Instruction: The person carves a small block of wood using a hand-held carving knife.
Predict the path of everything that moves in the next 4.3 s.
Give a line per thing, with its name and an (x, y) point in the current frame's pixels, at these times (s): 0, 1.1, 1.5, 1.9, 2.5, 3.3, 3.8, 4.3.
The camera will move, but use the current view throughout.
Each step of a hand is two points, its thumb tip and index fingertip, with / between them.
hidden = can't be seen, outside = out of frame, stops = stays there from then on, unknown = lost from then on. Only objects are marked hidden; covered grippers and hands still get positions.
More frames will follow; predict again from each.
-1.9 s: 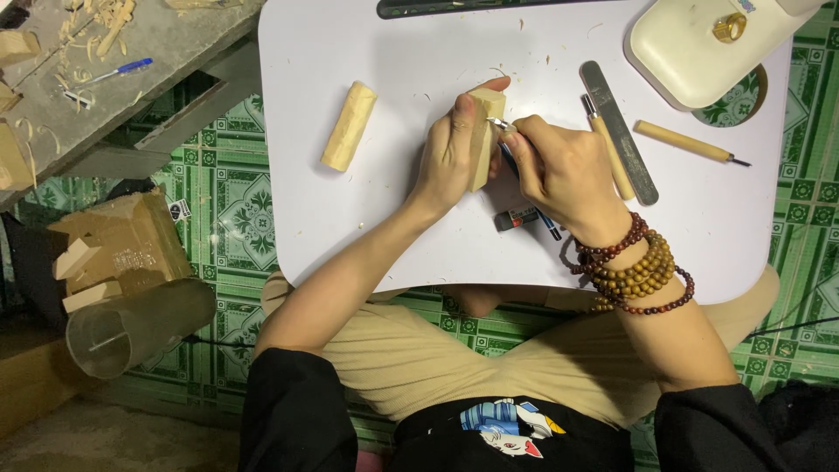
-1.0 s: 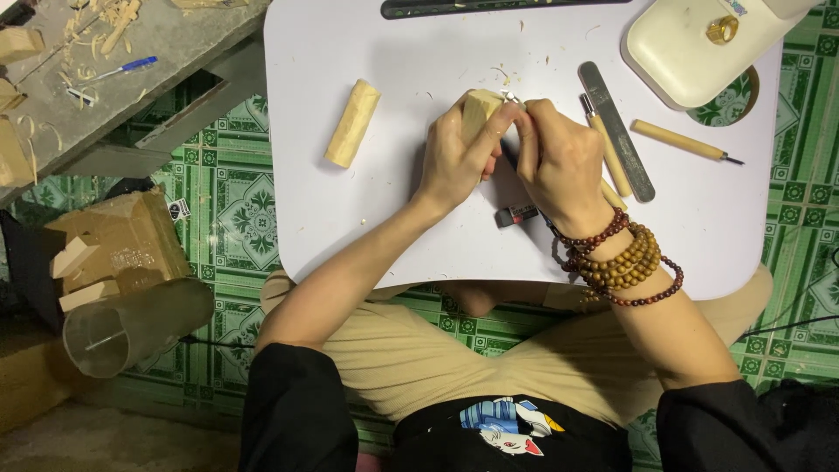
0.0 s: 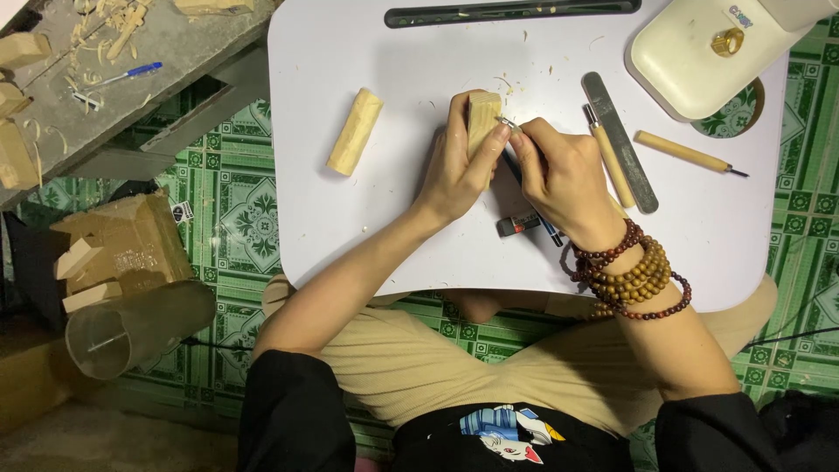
left hand: (504, 131)/(497, 109) (511, 131)/(489, 103) (502, 125)/(488, 115) (507, 123)/(486, 131) (506, 126)/(490, 116) (518, 133)/(493, 119) (503, 129)/(491, 112) (505, 125)/(488, 124)

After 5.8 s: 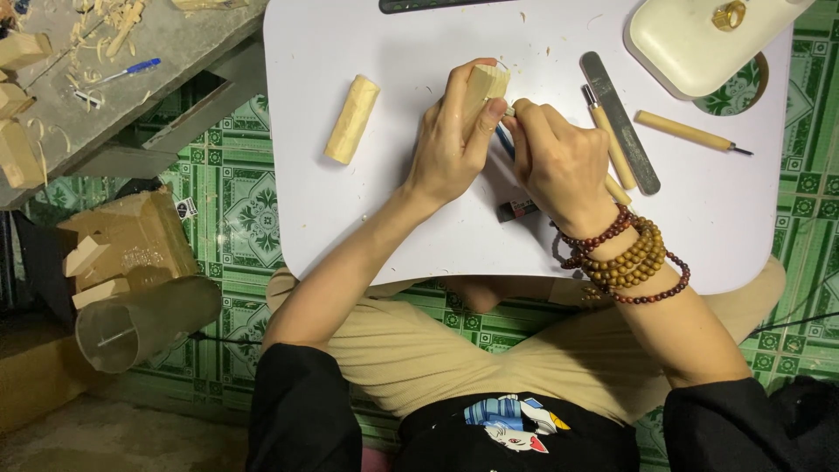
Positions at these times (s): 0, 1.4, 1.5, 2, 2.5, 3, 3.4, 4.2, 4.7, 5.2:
squared pale wood block: (482, 102) (476, 116) (472, 112) (479, 118) (483, 106) (485, 128) (479, 127) (476, 109) (477, 126) (483, 107)
metal craft carving knife: (510, 111) (511, 103) (515, 100) (504, 104) (510, 105) (521, 89) (510, 106) (517, 99) (509, 109) (508, 104)
left hand: (497, 99)/(491, 72) (468, 78)/(496, 70) (461, 72)/(494, 66) (468, 75)/(502, 72) (505, 103)/(505, 105) (479, 82)/(511, 93) (470, 73)/(511, 89) (511, 97)/(501, 117) (460, 68)/(509, 90) (505, 112)/(508, 98)
right hand: (511, 114)/(519, 118) (514, 110)/(517, 114) (517, 107)/(520, 110) (509, 117)/(513, 118) (512, 112)/(517, 117) (528, 96)/(527, 103) (520, 110)/(524, 113) (521, 106)/(525, 106) (513, 113)/(520, 111) (515, 114)/(521, 111)

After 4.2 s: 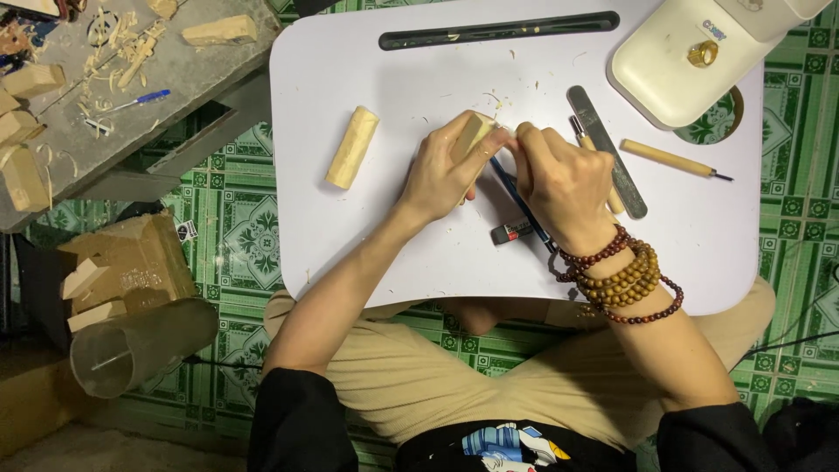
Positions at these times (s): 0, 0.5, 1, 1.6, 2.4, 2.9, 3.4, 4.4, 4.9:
squared pale wood block: (472, 142) (473, 157) (478, 140) (474, 162) (474, 158) (478, 159) (481, 142) (481, 156) (480, 154)
left hand: (505, 132)/(495, 149) (457, 105)/(502, 124) (499, 145)/(501, 131) (461, 111)/(498, 127) (463, 124)/(492, 130) (484, 127)/(504, 137) (492, 145)/(498, 139) (478, 121)/(504, 123) (471, 123)/(501, 113)

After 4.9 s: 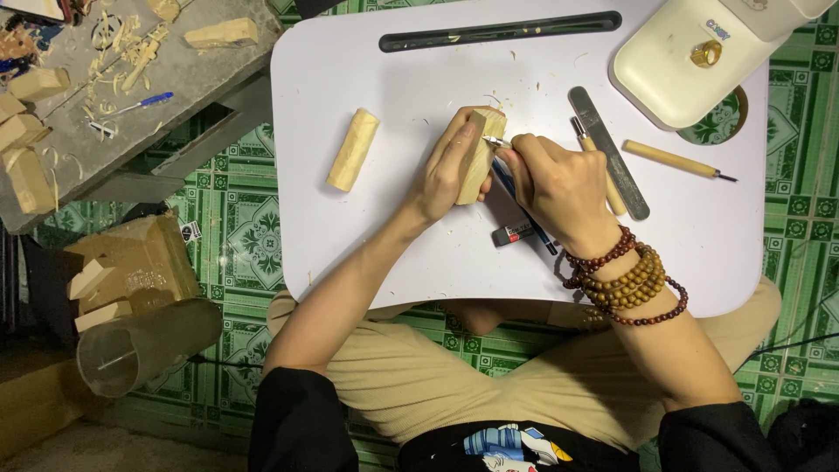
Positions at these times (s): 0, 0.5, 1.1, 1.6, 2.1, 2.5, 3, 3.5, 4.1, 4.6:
left hand: (469, 125)/(500, 114) (496, 149)/(502, 143) (481, 138)/(499, 113) (495, 151)/(502, 115) (497, 150)/(506, 122) (497, 149)/(506, 127) (495, 143)/(504, 135) (495, 140)/(500, 143) (495, 142)/(482, 158) (497, 140)/(489, 155)

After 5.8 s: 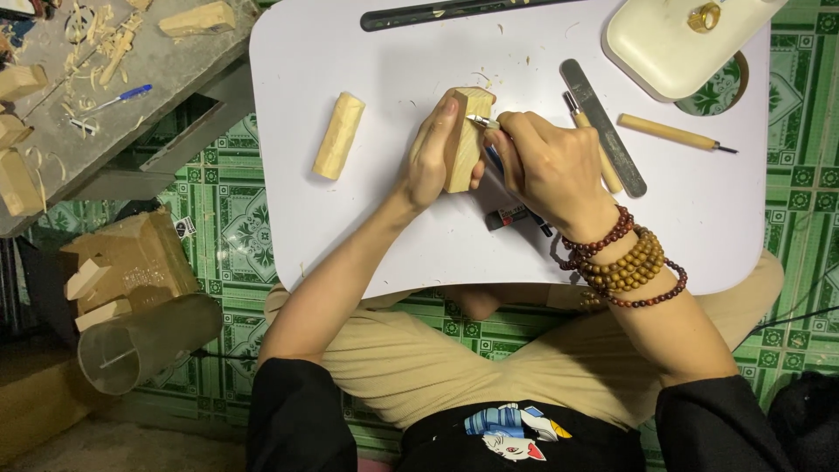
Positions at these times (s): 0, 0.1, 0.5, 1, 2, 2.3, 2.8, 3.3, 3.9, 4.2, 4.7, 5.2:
squared pale wood block: (467, 139) (469, 140) (470, 132) (465, 135) (464, 134) (463, 133) (464, 137) (465, 129) (455, 127) (462, 133) (471, 134) (471, 130)
metal craft carving knife: (488, 123) (490, 123) (493, 123) (494, 122) (495, 116) (493, 117) (498, 116) (494, 121) (505, 111) (490, 125) stops
left hand: (451, 104)/(488, 100) (454, 106)/(492, 104) (491, 120)/(489, 126) (488, 122)/(492, 125) (488, 114)/(484, 132) (488, 114)/(482, 132) (495, 121)/(486, 132) (485, 121)/(479, 131) (480, 114)/(477, 122) (478, 127)/(485, 93) (483, 129)/(493, 101) (487, 137)/(490, 97)
right hand: (495, 125)/(497, 129) (498, 126)/(500, 129) (497, 131)/(501, 134) (497, 127)/(501, 133) (496, 124)/(504, 131) (495, 122)/(505, 127) (503, 126)/(506, 119) (499, 128)/(499, 120) (507, 122)/(509, 114) (497, 133)/(498, 131) (494, 136)/(498, 137) (498, 134)/(498, 139)

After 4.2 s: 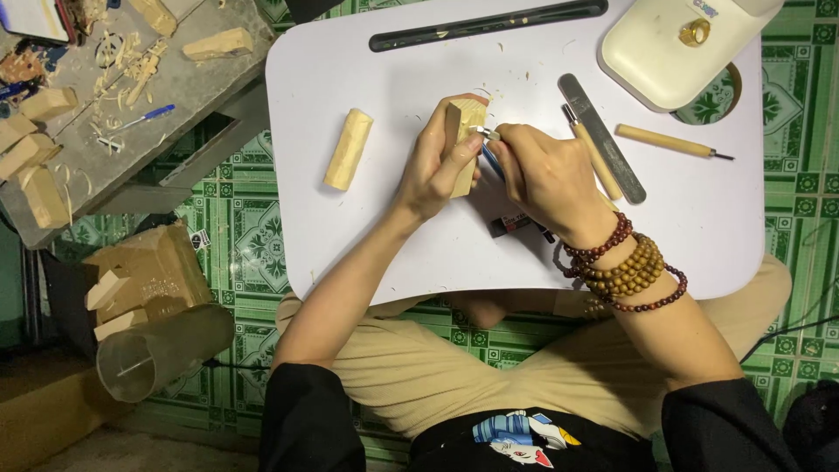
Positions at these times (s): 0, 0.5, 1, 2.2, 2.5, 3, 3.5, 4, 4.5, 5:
metal craft carving knife: (490, 134) (490, 134) (492, 133) (496, 129) (506, 115) (491, 133) (498, 126) (492, 133) (498, 133) (498, 125)
left hand: (478, 135)/(485, 103) (482, 137)/(492, 111) (486, 144)/(489, 107) (486, 129)/(494, 117) (494, 131)/(497, 119) (486, 136)/(489, 111) (488, 128)/(491, 130) (486, 134)/(489, 108) (487, 126)/(491, 108) (487, 124)/(485, 117)
right hand: (497, 141)/(497, 140) (493, 143)/(498, 145) (497, 142)/(498, 147) (498, 134)/(503, 134) (509, 124)/(509, 124) (497, 142)/(498, 143) (498, 134)/(504, 136) (499, 140)/(502, 142) (498, 137)/(500, 139) (498, 131)/(500, 134)

